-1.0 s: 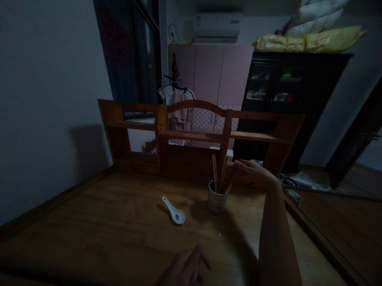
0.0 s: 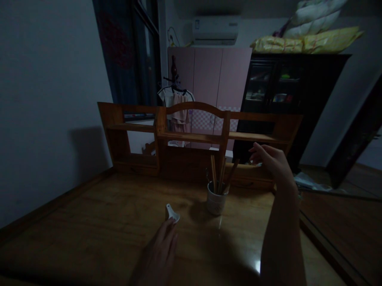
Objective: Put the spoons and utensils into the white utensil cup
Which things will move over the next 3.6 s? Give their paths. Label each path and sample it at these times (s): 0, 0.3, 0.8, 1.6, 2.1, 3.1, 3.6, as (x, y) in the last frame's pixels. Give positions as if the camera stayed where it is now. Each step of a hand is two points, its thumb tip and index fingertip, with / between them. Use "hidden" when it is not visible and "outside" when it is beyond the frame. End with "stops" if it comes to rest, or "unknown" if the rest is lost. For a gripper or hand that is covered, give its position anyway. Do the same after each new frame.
white ceramic spoon with blue motif: (173, 214) (168, 218) (167, 228) (173, 221) (221, 158) (214, 186) (212, 188)
left hand: (172, 237)/(180, 223) (168, 230)/(171, 221) (165, 229)/(151, 219) (168, 231)/(169, 225) (165, 234)/(165, 242) (170, 239)/(169, 247) (168, 242)/(170, 241)
right hand: (256, 144)/(251, 151) (220, 161)/(217, 166) (167, 222)/(167, 218) (177, 216)/(174, 212) (227, 154)/(226, 151) (215, 184)/(213, 181) (216, 190)/(214, 188)

